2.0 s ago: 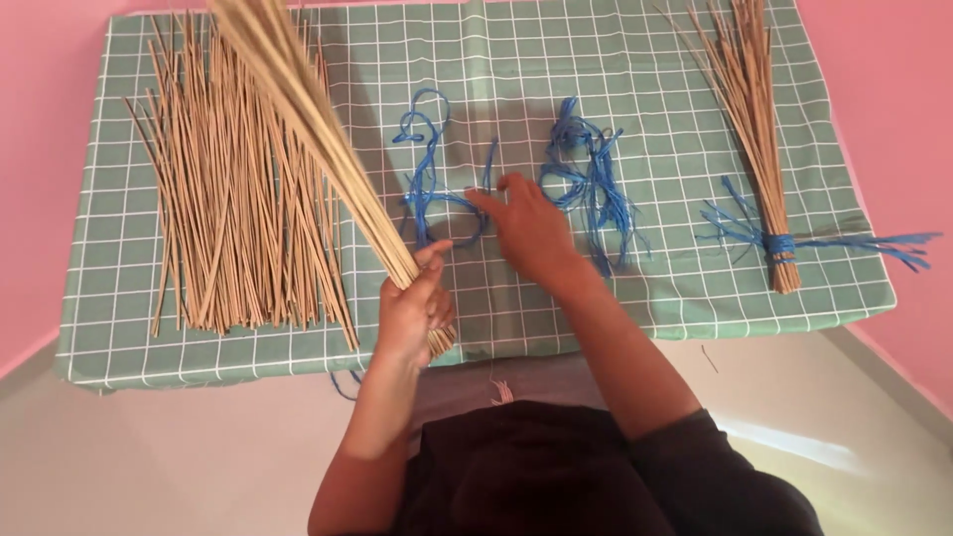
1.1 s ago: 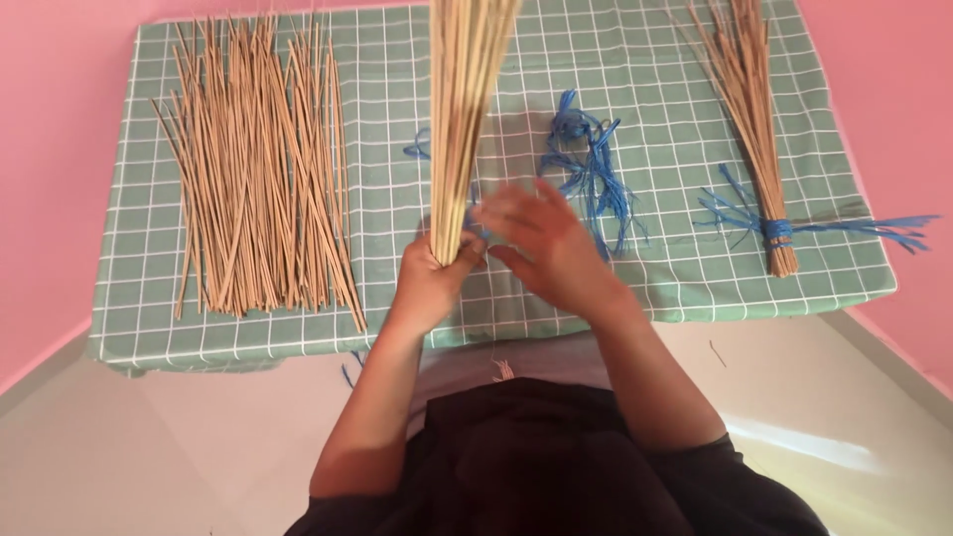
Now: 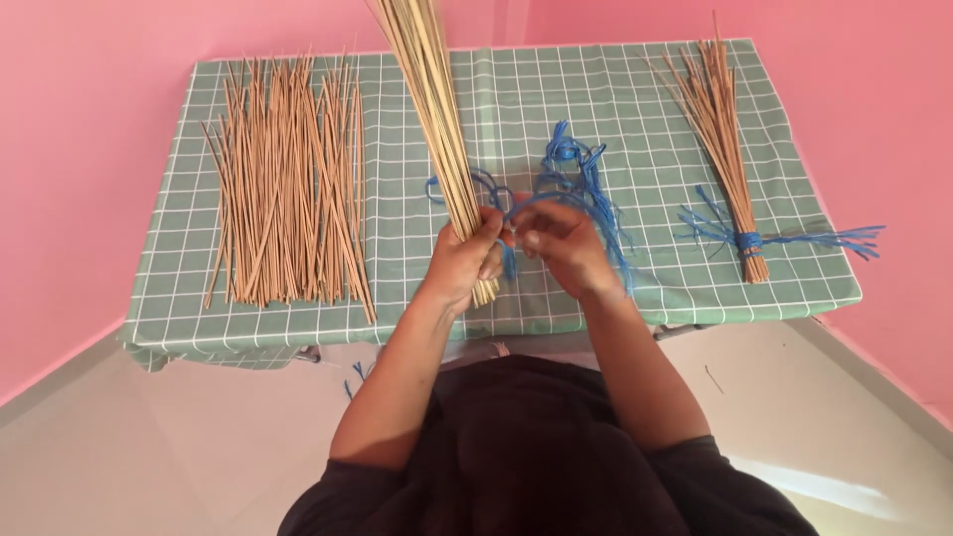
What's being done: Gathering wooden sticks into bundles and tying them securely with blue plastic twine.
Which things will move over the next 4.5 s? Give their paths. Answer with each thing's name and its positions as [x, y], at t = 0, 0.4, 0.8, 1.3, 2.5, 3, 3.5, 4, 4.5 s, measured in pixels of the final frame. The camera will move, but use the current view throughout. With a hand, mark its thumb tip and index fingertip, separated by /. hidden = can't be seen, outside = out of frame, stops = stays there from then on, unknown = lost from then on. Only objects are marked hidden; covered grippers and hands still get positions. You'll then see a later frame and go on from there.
bundle of thin wooden sticks: [442, 134] [465, 143] [446, 148] [372, 139] [337, 206] [341, 230] [385, 245] [367, 251] [385, 267]
length of blue plastic twine: [506, 201] [516, 200] [511, 192] [490, 195] [500, 209] [509, 203] [553, 185] [529, 205] [541, 214]
left hand: [496, 217]/[496, 221] [507, 219]/[508, 226] [484, 217]/[496, 218] [425, 170]/[452, 201] [475, 272]/[479, 212] [467, 233]/[462, 232] [511, 260]/[527, 228] [499, 257]/[498, 236] [522, 272]/[522, 235]
right hand: [526, 240]/[527, 207] [518, 213]/[511, 197] [559, 168]/[550, 176] [496, 227]/[491, 225] [505, 264]/[509, 243] [559, 211]/[529, 186] [564, 203]/[579, 156] [544, 252]/[558, 194] [564, 214]/[563, 205]

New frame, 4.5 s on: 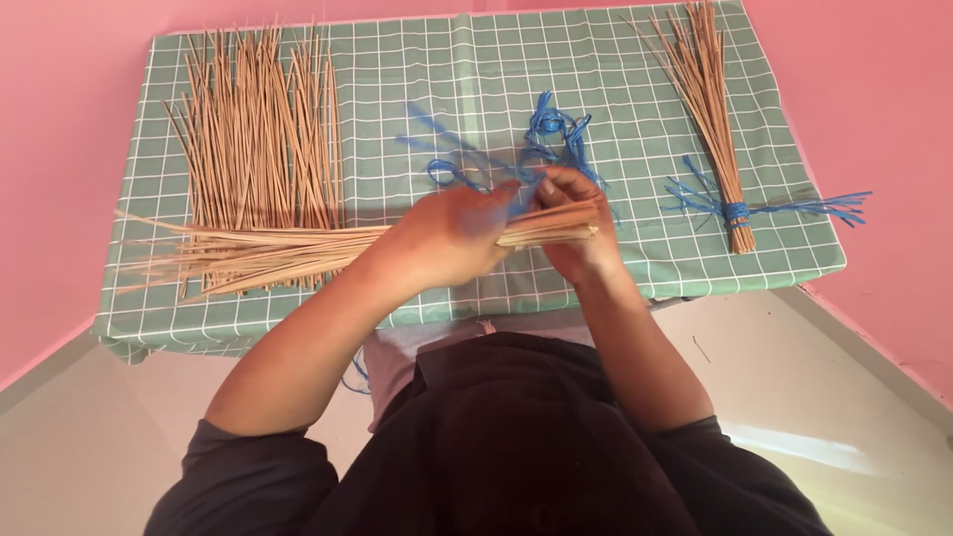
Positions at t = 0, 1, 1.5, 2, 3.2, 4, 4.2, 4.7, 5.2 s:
bundle of thin wooden sticks: [357, 246] [362, 220] [373, 235] [369, 240] [403, 231] [356, 219] [357, 226] [354, 124] [282, 118]
length of blue plastic twine: [521, 186] [543, 233] [505, 196] [510, 241] [482, 164] [510, 224] [489, 198] [516, 209] [445, 169]
left hand: [502, 248]/[502, 209] [497, 208]/[538, 131] [492, 217]/[509, 126] [462, 206]/[456, 137] [491, 211]/[494, 196] [491, 221]/[483, 217] [484, 199]/[463, 202] [452, 164]/[455, 172] [399, 155]/[384, 149]
right hand: [547, 186]/[545, 176] [560, 206]/[551, 168] [546, 155]/[547, 108] [541, 187]/[541, 152] [498, 193]/[509, 152] [518, 177]/[519, 183] [495, 236]/[495, 237] [482, 254]/[477, 248] [524, 283]/[520, 270]

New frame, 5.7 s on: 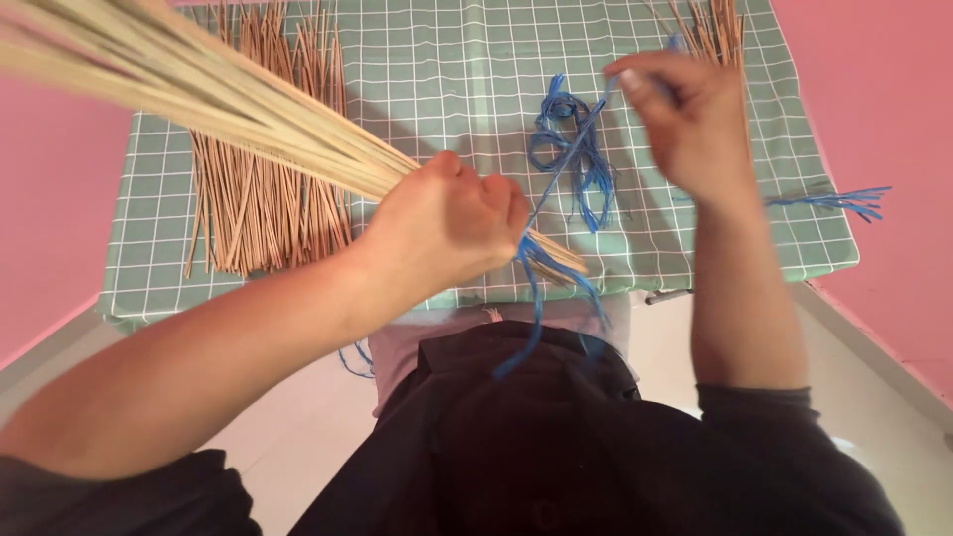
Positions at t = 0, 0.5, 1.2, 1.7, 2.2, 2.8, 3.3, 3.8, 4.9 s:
bundle of thin wooden sticks: [320, 141] [252, 154] [310, 166] [300, 150] [301, 166] [306, 202] [287, 184] [309, 200] [377, 254]
length of blue plastic twine: [527, 243] [450, 112] [532, 193] [500, 210] [487, 145] [516, 226] [484, 149] [524, 232] [530, 262]
left hand: [470, 195]/[478, 194] [415, 108]/[404, 96] [504, 163]/[486, 152] [465, 187]/[466, 191] [467, 122]/[451, 138] [473, 194]/[472, 188] [453, 138]/[449, 146] [484, 215]/[491, 207] [494, 260]/[502, 254]
right hand: [621, 84]/[608, 79] [483, 302]/[466, 286] [527, 216]/[513, 194] [623, 224]/[622, 220] [498, 282]/[509, 286] [631, 74]/[635, 70] [501, 269]/[500, 275] [595, 123]/[601, 124] [551, 233]/[549, 253]

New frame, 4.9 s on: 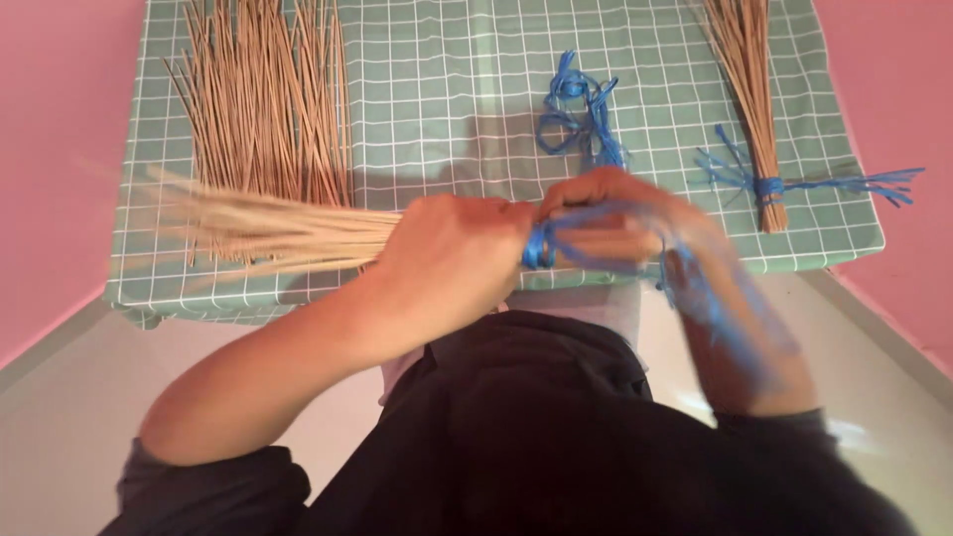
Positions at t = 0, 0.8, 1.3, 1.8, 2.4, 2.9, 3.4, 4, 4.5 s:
bundle of thin wooden sticks: [380, 238] [485, 234] [475, 218] [482, 220] [480, 223] [483, 227] [484, 223] [481, 216] [484, 214]
length of blue plastic twine: [538, 246] [547, 151] [513, 110] [519, 112] [531, 112] [523, 119] [529, 112] [542, 111] [539, 109]
left hand: [500, 244]/[508, 238] [544, 113]/[558, 142] [486, 92]/[496, 96] [495, 109]/[500, 89] [525, 112]/[539, 93] [467, 105]/[476, 98] [519, 125]/[515, 114] [543, 123]/[537, 95] [539, 111]/[535, 111]
right hand: [560, 216]/[558, 237] [571, 154]/[567, 174] [582, 121]/[537, 108] [534, 114]/[533, 98] [538, 118]/[535, 104] [541, 114]/[538, 100] [539, 116]/[533, 103] [541, 123]/[566, 63] [538, 122]/[539, 107]

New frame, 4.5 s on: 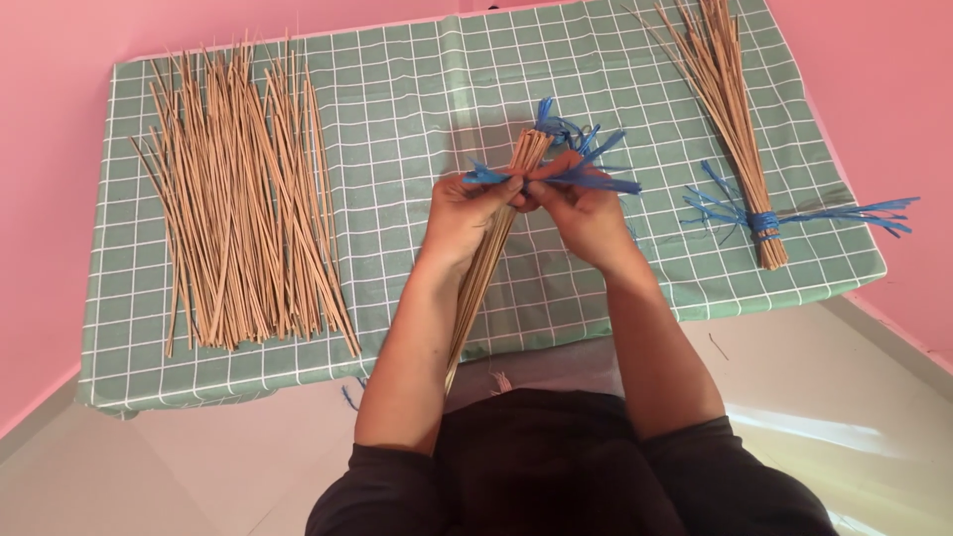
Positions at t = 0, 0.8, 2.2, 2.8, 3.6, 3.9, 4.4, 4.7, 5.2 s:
bundle of thin wooden sticks: [475, 286] [482, 284] [484, 283] [473, 275] [498, 312] [452, 270] [346, 122] [433, 109] [470, 119]
length of blue plastic twine: [524, 177] [524, 191] [513, 187] [498, 183] [551, 217] [596, 173] [526, 239] [519, 250] [526, 255]
left hand: [524, 180]/[521, 180] [517, 189]/[525, 182] [503, 175]/[506, 187] [473, 162]/[484, 167] [543, 201]/[536, 196] [566, 359]/[543, 275] [524, 206]/[496, 145] [544, 178]/[535, 154] [562, 230]/[553, 192]
right hand: [524, 188]/[524, 174] [529, 166]/[524, 171] [528, 199]/[529, 216] [553, 197]/[569, 237] [569, 181]/[561, 158] [611, 155]/[622, 133] [533, 255]/[543, 228] [503, 259]/[523, 263] [499, 262]/[515, 269]

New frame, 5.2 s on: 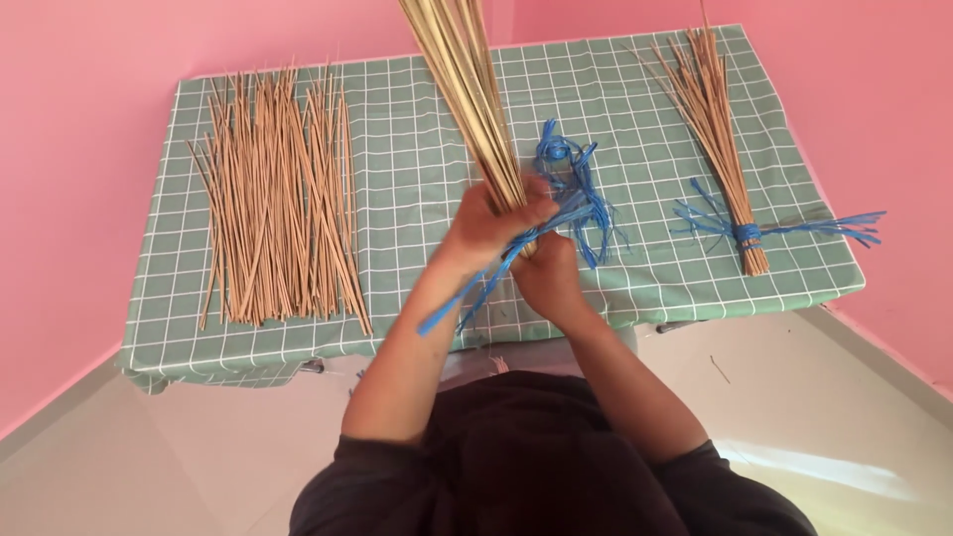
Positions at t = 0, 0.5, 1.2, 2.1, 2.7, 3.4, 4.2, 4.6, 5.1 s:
bundle of thin wooden sticks: [476, 119] [482, 128] [473, 123] [490, 130] [474, 124] [480, 155] [417, 163] [674, 140] [754, 112]
length of blue plastic twine: [524, 238] [522, 241] [515, 248] [515, 242] [510, 226] [522, 270] [522, 288] [672, 248] [772, 196]
left hand: [553, 209]/[547, 180] [548, 210]/[555, 216] [545, 193]/[542, 203] [548, 207]/[544, 221] [530, 171]/[531, 188] [490, 248]/[474, 226] [525, 255]/[518, 216] [496, 258]/[475, 219] [448, 277]/[451, 251]
right hand: [501, 249]/[515, 256] [497, 257]/[512, 290] [503, 248]/[514, 242] [492, 267]/[488, 274] [490, 254]/[494, 230] [520, 292]/[527, 301] [489, 298]/[514, 275] [658, 253]/[686, 216] [763, 209]/[778, 181]

